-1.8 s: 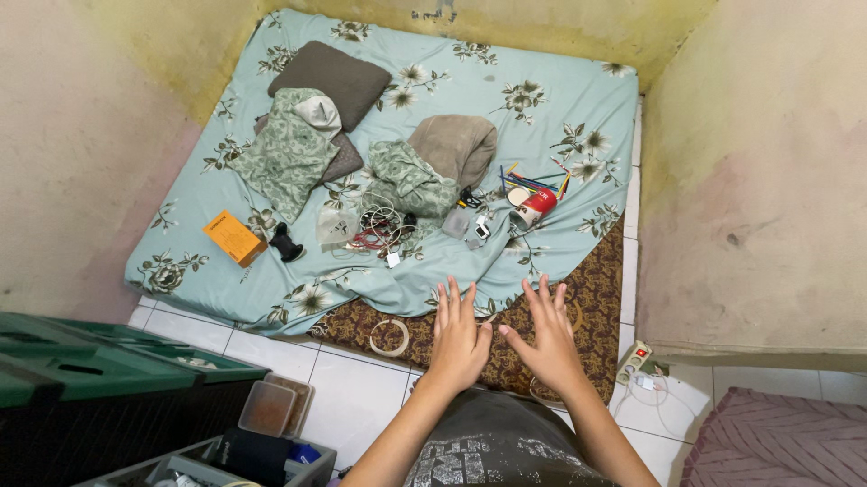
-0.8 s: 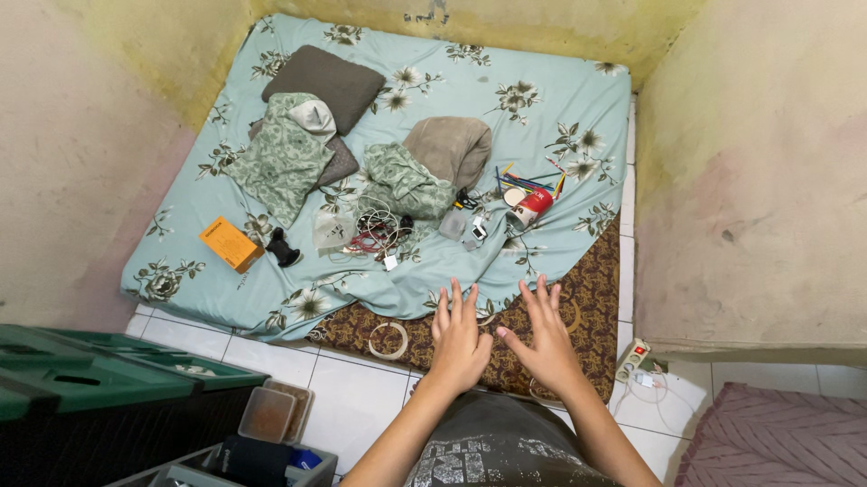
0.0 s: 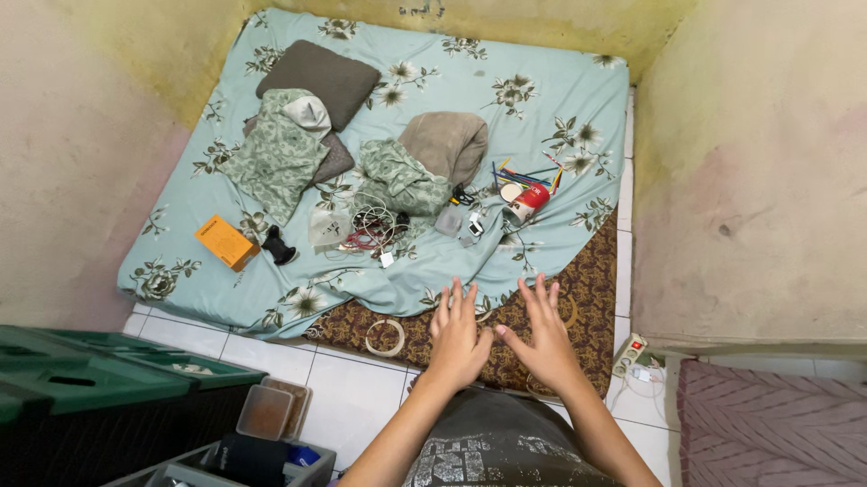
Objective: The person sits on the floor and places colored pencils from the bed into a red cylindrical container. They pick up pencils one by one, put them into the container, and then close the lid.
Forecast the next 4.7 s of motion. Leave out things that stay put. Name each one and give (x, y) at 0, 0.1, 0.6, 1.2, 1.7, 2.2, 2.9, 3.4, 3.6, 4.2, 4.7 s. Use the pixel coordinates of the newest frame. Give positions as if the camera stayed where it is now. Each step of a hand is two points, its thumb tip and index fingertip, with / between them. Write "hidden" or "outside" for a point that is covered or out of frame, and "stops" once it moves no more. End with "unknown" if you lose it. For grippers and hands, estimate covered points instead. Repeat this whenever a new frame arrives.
left hand: (488, 330)/(469, 286) (492, 323)/(473, 283) (498, 317)/(490, 292) (489, 306)/(476, 282) (487, 286)/(476, 261) (477, 278)/(456, 250) (480, 234)/(465, 215) (478, 212)/(469, 195) (473, 215)/(465, 194) (476, 203)/(469, 185) (473, 197)/(468, 179)
right hand: (496, 329)/(522, 278) (498, 329)/(523, 279) (504, 316)/(529, 265) (508, 295)/(533, 248) (496, 279)/(520, 242) (482, 266)/(502, 237) (482, 230)/(500, 209) (480, 205)/(498, 189) (480, 208)/(498, 191) (482, 203)/(498, 186) (479, 196)/(494, 181)

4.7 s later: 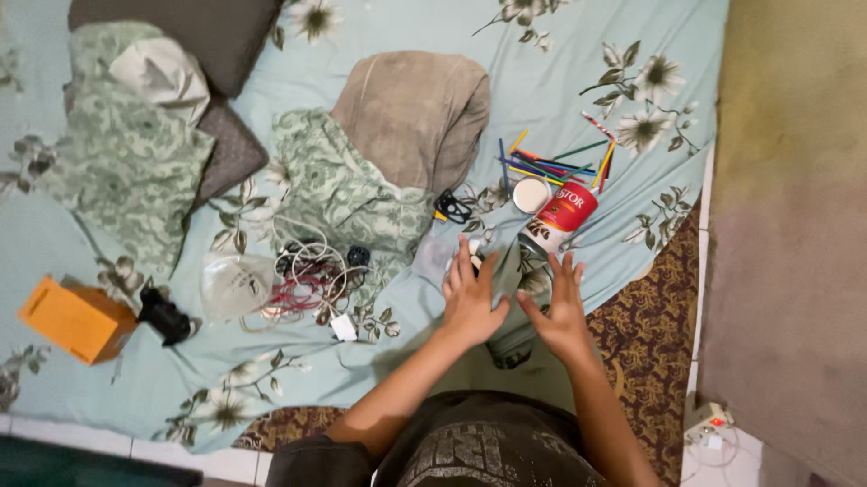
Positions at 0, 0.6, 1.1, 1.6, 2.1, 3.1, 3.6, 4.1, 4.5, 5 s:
red cylindrical tin: (558, 218) (558, 218) (558, 218) (558, 218) (567, 207) (560, 211) (534, 203) (512, 192) (501, 184) (490, 185)
left hand: (507, 299)/(493, 253) (511, 275)/(485, 239) (551, 224)/(525, 201) (558, 213)/(529, 195) (564, 240)/(539, 223) (571, 241)/(533, 213) (547, 235)/(502, 211) (525, 228)/(476, 190) (518, 218)/(460, 170) (517, 211)/(450, 174)
right hand: (520, 298)/(554, 255) (526, 255)/(537, 203) (558, 215)/(558, 159) (558, 195)/(553, 143) (554, 211)/(557, 172) (571, 205)/(580, 202) (540, 220)/(548, 216) (524, 221)/(527, 215) (513, 221)/(515, 212) (521, 185)/(517, 147)

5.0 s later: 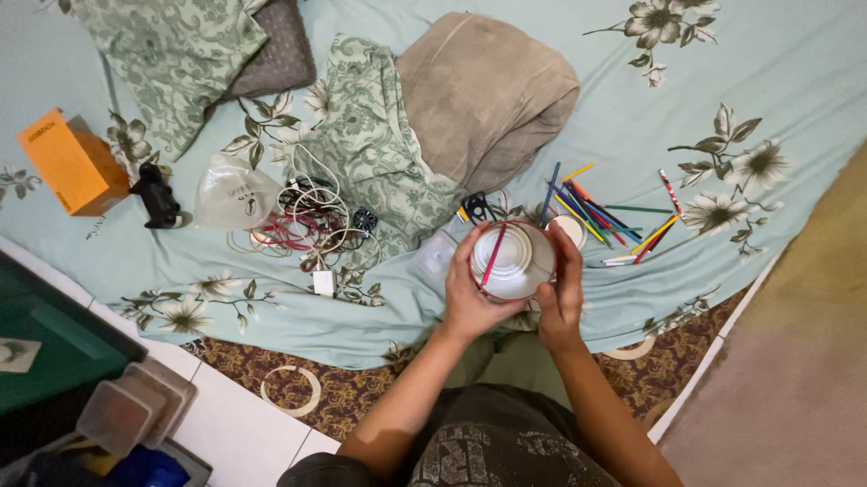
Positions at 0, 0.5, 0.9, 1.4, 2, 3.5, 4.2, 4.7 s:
red cylindrical tin: (512, 261) (525, 274) (558, 262) (612, 239) (611, 248) (575, 292) stops
left hand: (529, 294)/(475, 229) (543, 307)/(495, 242) (577, 294)/(531, 232) (647, 259)/(574, 219) (648, 261)/(574, 242) (586, 311)/(552, 275) (585, 315)/(556, 278) (587, 312)/(552, 281)
right hand: (543, 284)/(560, 231) (561, 274)/(556, 254) (595, 265)/(590, 245) (644, 223)/(627, 207) (635, 230)/(614, 219) (602, 275)/(593, 260) (602, 270)/(603, 264) (623, 261)/(625, 258)

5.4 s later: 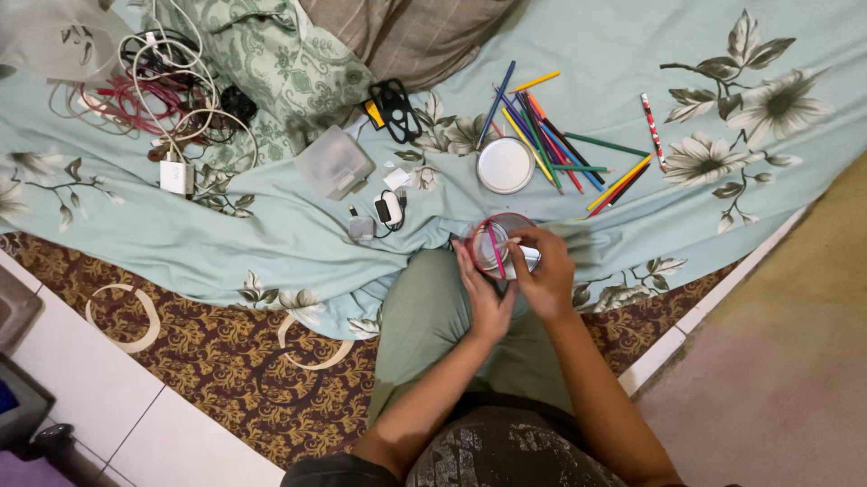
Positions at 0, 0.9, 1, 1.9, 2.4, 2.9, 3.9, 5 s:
red cylindrical tin: (503, 246) (501, 245) (498, 238) (483, 203) (482, 201) (481, 206) (473, 199) (463, 175)
dark blue pencil: (496, 104) (496, 104) (496, 104) (502, 101) (560, 107) (469, 203) (458, 197) (450, 169)
left hand: (518, 279)/(460, 247) (518, 272)/(468, 225) (516, 264)/(462, 220) (499, 232)/(443, 184) (500, 231)/(443, 183) (497, 235)/(443, 188) (477, 213)/(434, 186) (483, 189)/(422, 154)
right hand: (511, 245)/(519, 235) (500, 245)/(498, 230) (511, 233)/(505, 221) (496, 131)/(487, 122) (562, 108)/(557, 105) (476, 217)/(476, 209) (461, 212)/(457, 183) (470, 177)/(481, 147)

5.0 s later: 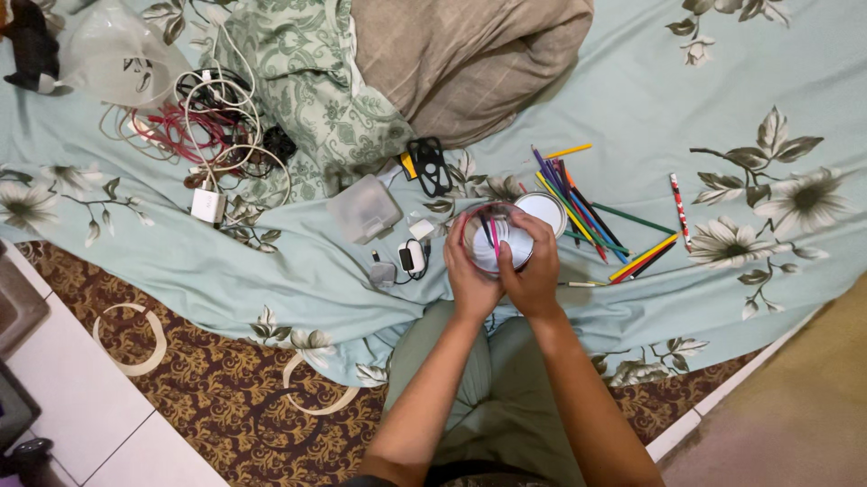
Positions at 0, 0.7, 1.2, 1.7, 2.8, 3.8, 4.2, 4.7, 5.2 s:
red cylindrical tin: (497, 239) (539, 279) (525, 281) (518, 278) (519, 276) (521, 272) (522, 269) (524, 271) (539, 284)
round metal lid: (540, 214) (540, 214) (512, 218) (502, 229) stops
dark blue pencil: (486, 234) (535, 279) (523, 275) (515, 275) (506, 275) (507, 270) (509, 266) (512, 271) (527, 278)
short pink pencil: (523, 188) (523, 188) (523, 188) (533, 195) (551, 248) hidden hidden hidden hidden
short pale pencil: hidden hidden hidden hidden (543, 186) (543, 186) (547, 180) (559, 235) (545, 278)
left hand: (513, 254)/(459, 215) (557, 311)/(510, 248) (543, 312)/(496, 251) (539, 309)/(490, 249) (537, 312)/(490, 248) (540, 306)/(493, 244) (540, 303)/(493, 241) (541, 306)/(494, 243) (560, 321)/(519, 253)
right hand: (504, 243)/(519, 218) (570, 220)/(575, 211) (527, 224)/(534, 216) (535, 203)/(547, 192) (555, 246)/(557, 240) (547, 200)/(549, 193) (537, 194)/(543, 191) (563, 231)/(563, 225) (540, 281)/(536, 269)

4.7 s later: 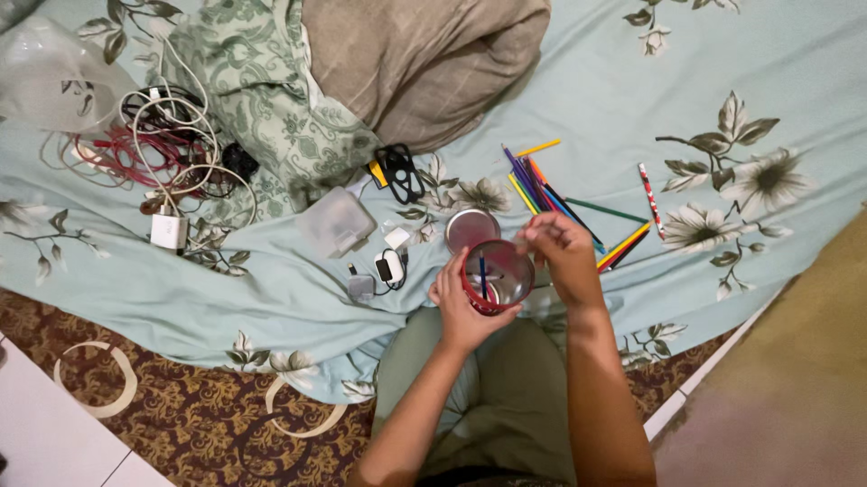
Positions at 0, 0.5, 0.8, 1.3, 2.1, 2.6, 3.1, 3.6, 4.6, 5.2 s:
red cylindrical tin: (497, 276) (513, 287) (557, 289) (590, 288) (584, 279) (554, 283) (540, 283) (567, 285) (567, 290) (554, 287)
dark blue pencil: (484, 277) (496, 283) (539, 284) (575, 283) (570, 277) (541, 283) (530, 280) (555, 281) (563, 292) (549, 285)
short pale pencil: (524, 239) (514, 284) hidden hidden hidden hidden hidden hidden hidden hidden
red and white patterned pencil: (652, 200) (652, 200) (652, 200) (635, 190) (660, 196) (591, 264) (556, 285) hidden hidden hidden
red pencil: (625, 250) (625, 250) (625, 250) (625, 250) (625, 250) (625, 250) (625, 250) (625, 250) (593, 249) (656, 237)
left hand: (518, 309)/(466, 250) (537, 322)/(490, 258) (571, 329)/(531, 258) (603, 327)/(566, 250) (599, 316)/(559, 242) (571, 317)/(529, 248) (560, 317)/(516, 252) (584, 323)/(542, 252) (581, 328)/(546, 255) (573, 323)/(527, 253)
right hand: (533, 233)/(531, 226) (514, 284)/(509, 272) (594, 252)/(588, 244) (631, 205)/(636, 191) (651, 207)/(659, 191) (613, 288)/(596, 279) (550, 295)/(549, 284) (584, 266)/(584, 257) (601, 246)/(614, 243) (691, 237)/(722, 220)

